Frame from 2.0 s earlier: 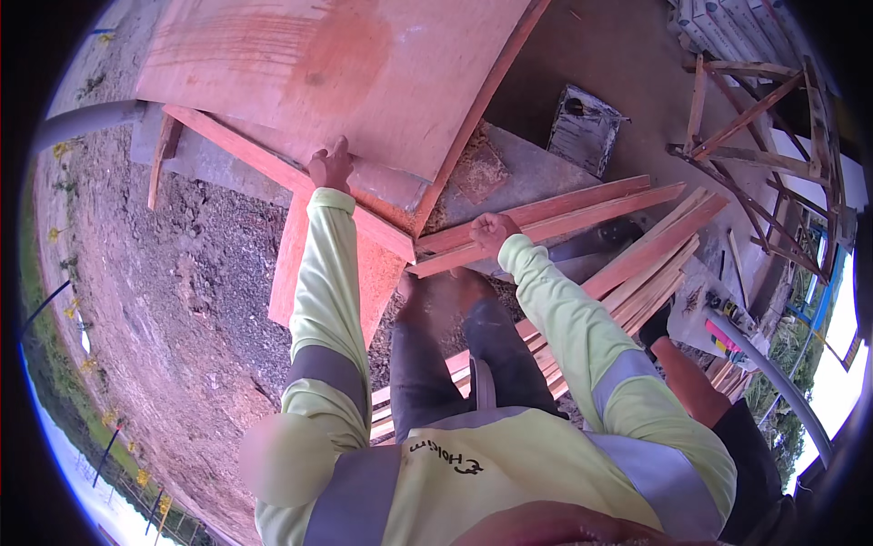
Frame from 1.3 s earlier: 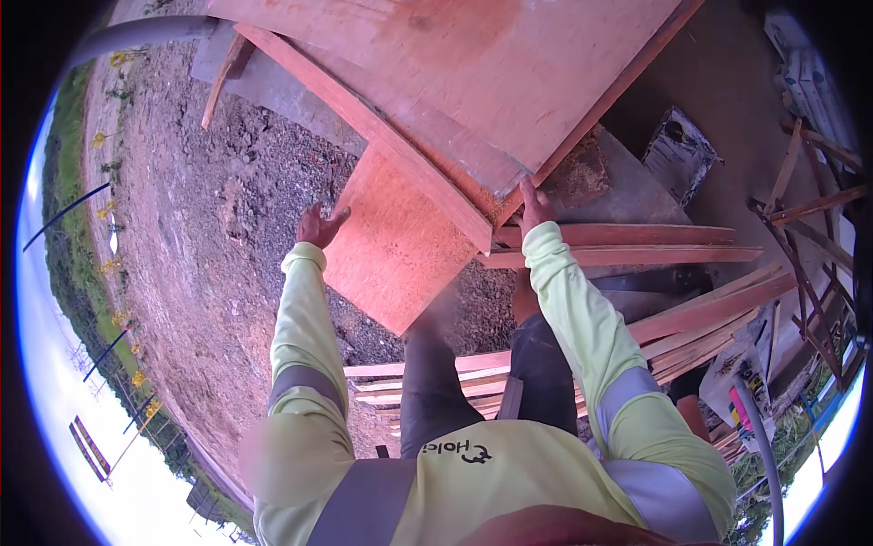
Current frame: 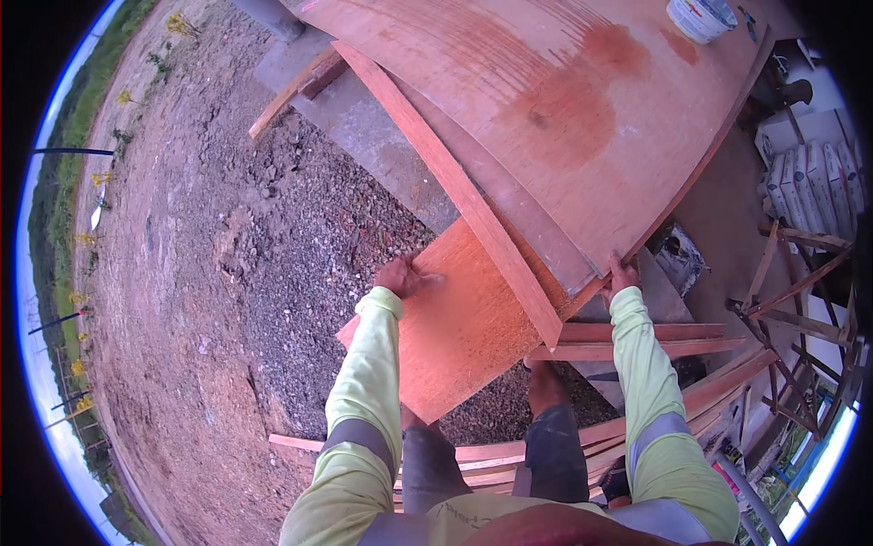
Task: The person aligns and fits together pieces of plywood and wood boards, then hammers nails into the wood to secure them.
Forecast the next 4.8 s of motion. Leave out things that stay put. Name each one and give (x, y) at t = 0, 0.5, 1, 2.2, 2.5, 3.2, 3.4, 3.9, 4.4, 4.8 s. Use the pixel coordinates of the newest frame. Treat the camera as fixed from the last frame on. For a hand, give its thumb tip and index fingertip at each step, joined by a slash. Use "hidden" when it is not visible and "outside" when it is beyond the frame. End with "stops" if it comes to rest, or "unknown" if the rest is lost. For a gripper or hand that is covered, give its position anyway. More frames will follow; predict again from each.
large stained plywood sheet: (573, 96) (593, 123) (614, 158) (621, 203) (611, 174) (580, 137) (611, 133) (612, 112) (717, 104) (661, 129)
narrow orange plywood board: (464, 314) (472, 327) (476, 323) (532, 357) (563, 349) (570, 341) stops
left hand: (439, 283)/(420, 256) (452, 268)/(426, 242) (447, 272)/(434, 262) (458, 353)/(444, 336) (477, 386)/(450, 361) (539, 164)/(528, 175) (546, 168)/(535, 179) (539, 116)/(522, 124) (669, 182)/(651, 179) (628, 213)/(613, 217)
right hand: (613, 252)/(611, 255) (625, 252)/(628, 261) (609, 249)/(608, 259) (618, 240)/(615, 248) (618, 242)/(616, 252) (612, 243)/(608, 253) (625, 250)/(624, 254) (649, 245)/(640, 250) (745, 290)/(740, 293) (694, 285)/(689, 288)

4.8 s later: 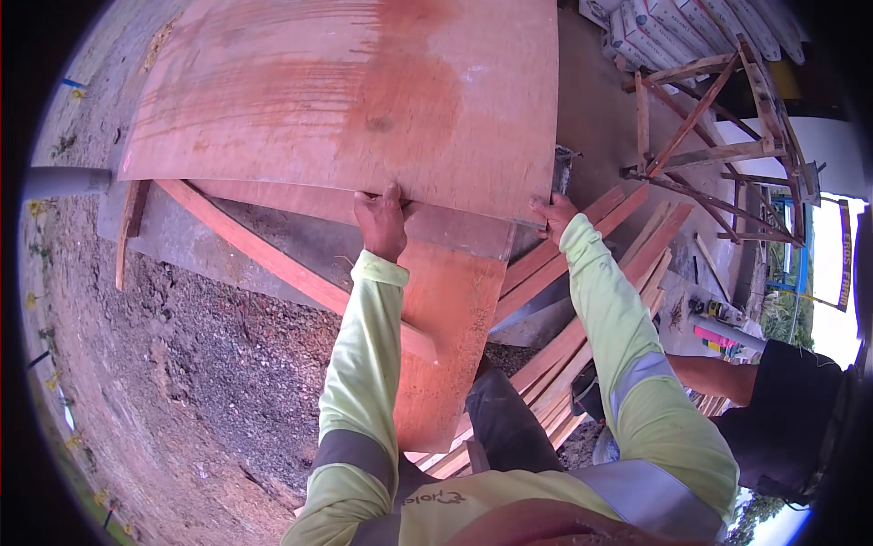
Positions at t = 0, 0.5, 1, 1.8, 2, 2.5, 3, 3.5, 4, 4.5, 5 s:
large stained plywood sheet: (362, 82) (364, 109) (310, 135) stops
narrow orange plywood board: (447, 321) (447, 321) (447, 321) (420, 320) (413, 326) (426, 338) (416, 331) (423, 336) stops
pink wood strip with angled ends: (286, 269) (283, 264) (232, 302) (250, 332) (250, 327) (301, 303) (318, 283) (318, 283) (318, 283) (318, 283) (365, 272)
tan wood stick: (125, 229) (125, 229) (125, 229) (125, 229) (125, 229) (125, 229) (125, 229) (125, 229) (125, 229) (125, 229) (140, 212)
dark reddish wood beam: (139, 209) (139, 209) (139, 209) (139, 209) (139, 209) (139, 209) (139, 209) (139, 209) (148, 193) (194, 214) (192, 214)
left hand: (391, 179)/(383, 190) (344, 282)/(322, 292) (289, 314)/(281, 315) (290, 413)/(271, 405) (275, 379)/(260, 371) (307, 315)/(306, 300) (279, 355)/(273, 338) (145, 223)/(131, 212) (159, 224)/(154, 217) (207, 256)/(201, 237) (148, 264)/(136, 248)
right hand: (532, 197)/(532, 200) (515, 197)/(533, 199) (504, 385)/(522, 346) (441, 387)/(440, 345) (437, 381)/(435, 346) (433, 397)/(444, 351) (425, 390)/(433, 343) (269, 286)/(279, 278) (249, 168)/(264, 178) (252, 199)/(283, 204) (341, 335)/(374, 329)

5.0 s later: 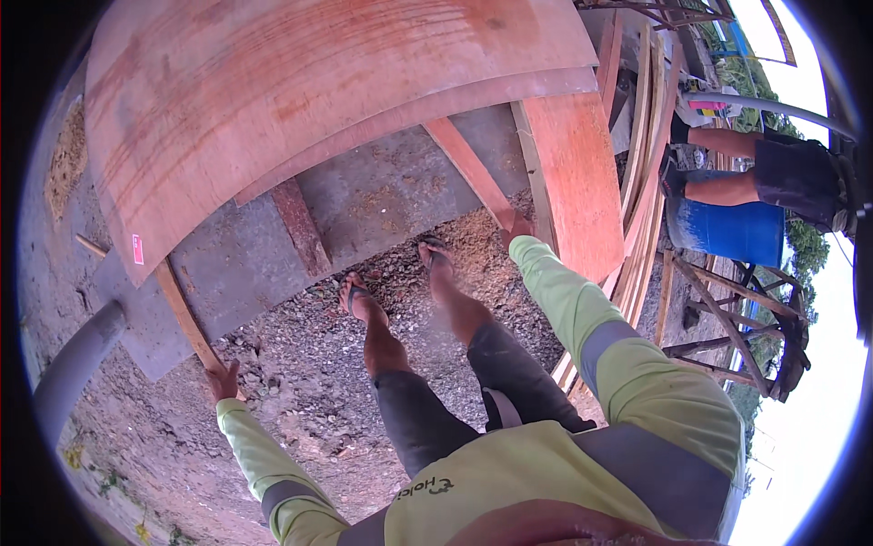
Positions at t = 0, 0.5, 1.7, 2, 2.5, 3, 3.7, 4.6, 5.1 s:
pink wood strip with angled ends: (473, 171) (439, 180) (448, 234) (447, 223) stops
tan wood stick: (187, 321) (288, 269) (307, 291) stops
left hand: (237, 362)/(207, 365) (344, 323)/(315, 318) (350, 453)/(339, 450) (363, 458)/(353, 456) (340, 404)/(328, 400) (336, 402)/(327, 396) (434, 376)/(415, 375) (531, 438)/(521, 431) (616, 423)/(604, 416)
right hand: (501, 230)/(521, 205) (454, 244)/(474, 217) (537, 231)/(530, 213) (514, 265)/(521, 233) (510, 344)/(516, 326) (528, 293)/(524, 274) (570, 229)/(570, 214) (616, 379)/(613, 371) (652, 374)/(648, 373)

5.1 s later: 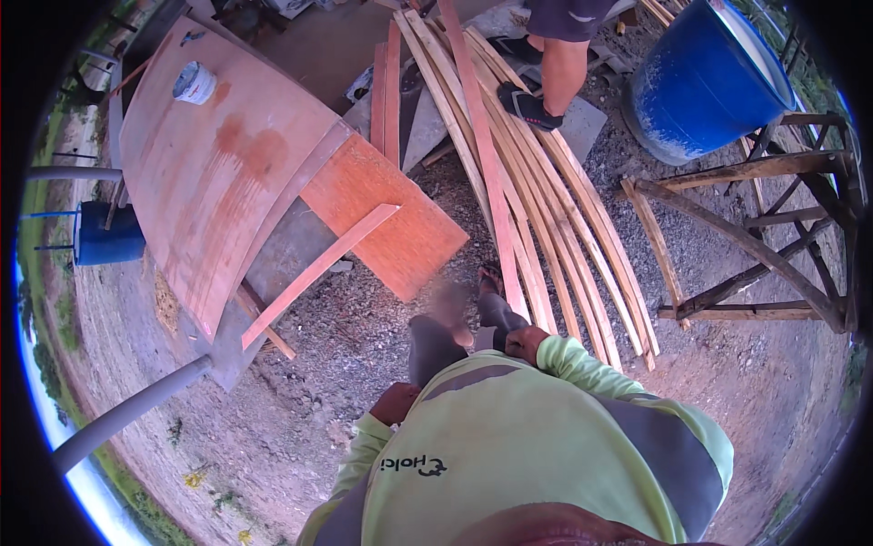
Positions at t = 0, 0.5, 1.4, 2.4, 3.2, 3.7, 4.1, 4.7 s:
large stained plywood sheet: (211, 164) (211, 164) (211, 164) (211, 164) (211, 164) (211, 164) (179, 95) (196, 102)
left hand: (426, 404)/(424, 396) (398, 372)/(401, 376) (130, 23)/(129, 26) (268, 104)/(270, 117) (237, 22)/(237, 29) (222, 39)/(225, 43) (224, 54)/(232, 53) (252, 62)/(267, 59)
right hand: (509, 351)/(509, 351) (581, 251)/(581, 247) outside outside outside (274, 1)/(277, 1) (203, 14)/(206, 15) (196, 33)/(202, 30)

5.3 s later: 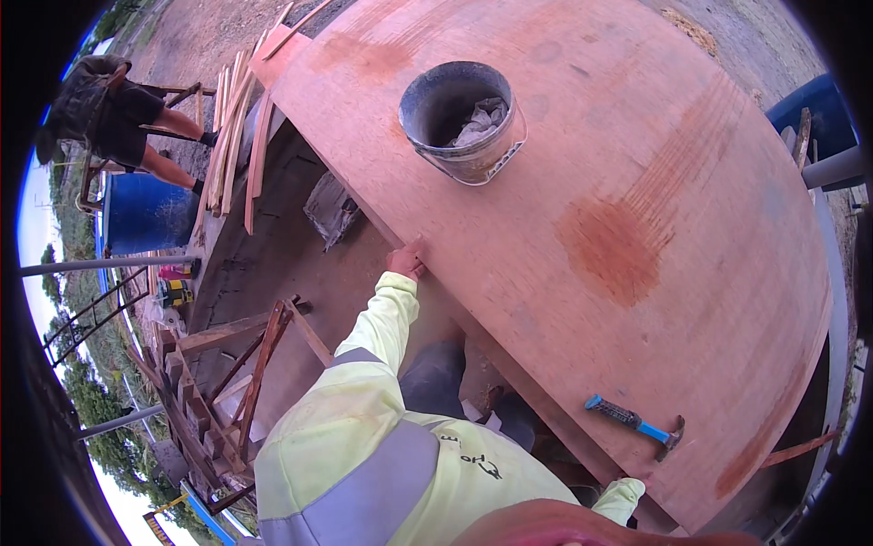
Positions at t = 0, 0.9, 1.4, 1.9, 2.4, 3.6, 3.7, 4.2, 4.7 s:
large stained plywood sheet: (593, 212) (572, 190) (618, 170) (710, 308) (735, 356) (760, 429) (758, 435) (735, 428) (735, 428)
blue-handled claw hammer: (641, 426) (641, 426) (641, 426) (641, 426) (644, 414) (631, 375) stops
left hand: (421, 235)/(419, 240) (400, 218)/(397, 211) (396, 164)/(402, 164) (418, 268)/(409, 274) (650, 480)/(653, 464) (691, 489)/(696, 480) (685, 497)/(696, 495) (671, 500)/(682, 501) (670, 502)/(682, 502)
right hand: (662, 453)/(650, 461) (678, 454)/(668, 464) (667, 453)/(656, 461) (633, 459)/(614, 468) (636, 445)/(622, 446) (673, 516)/(659, 517) (673, 519)/(655, 520) (675, 507)/(662, 506) (677, 509)/(667, 509)

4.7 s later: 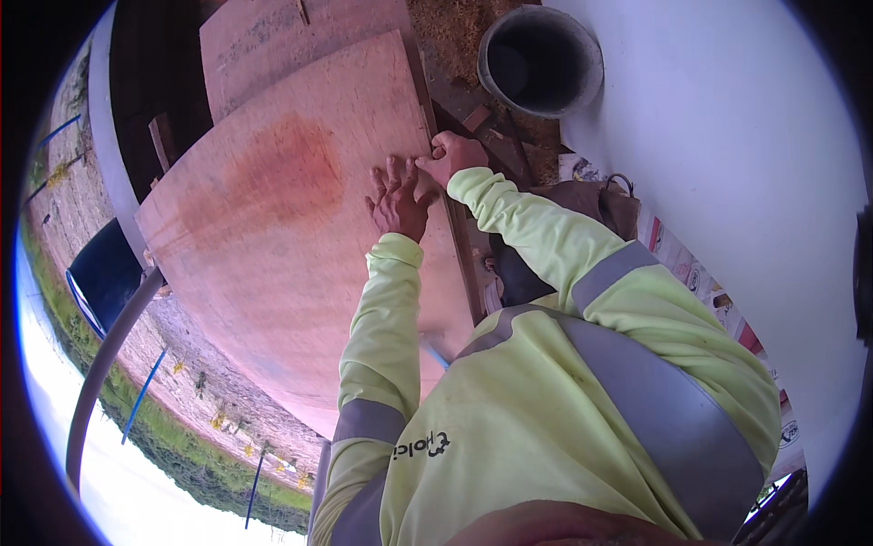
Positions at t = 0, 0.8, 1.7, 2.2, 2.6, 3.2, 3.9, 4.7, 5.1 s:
blue-handled claw hammer: (436, 355) (436, 355) (402, 327) (421, 162) (441, 202) (455, 207) (404, 259) (401, 265) (423, 298)
left hand: (433, 195)/(411, 158) (456, 398)/(443, 402) (373, 465)/(352, 394) (357, 70)/(379, 92) (404, 211)/(418, 218) (447, 227)/(444, 229) (379, 344)/(379, 331) (399, 325)/(388, 292) (446, 346)/(431, 332)
right hand: (421, 162)/(437, 145) (492, 152)/(497, 149) (408, 267)/(424, 273) (463, 204)/(470, 175) (462, 207)/(471, 174) (407, 106)/(398, 80) (437, 163)/(421, 161) (360, 157)/(357, 149) (466, 152)/(462, 150)

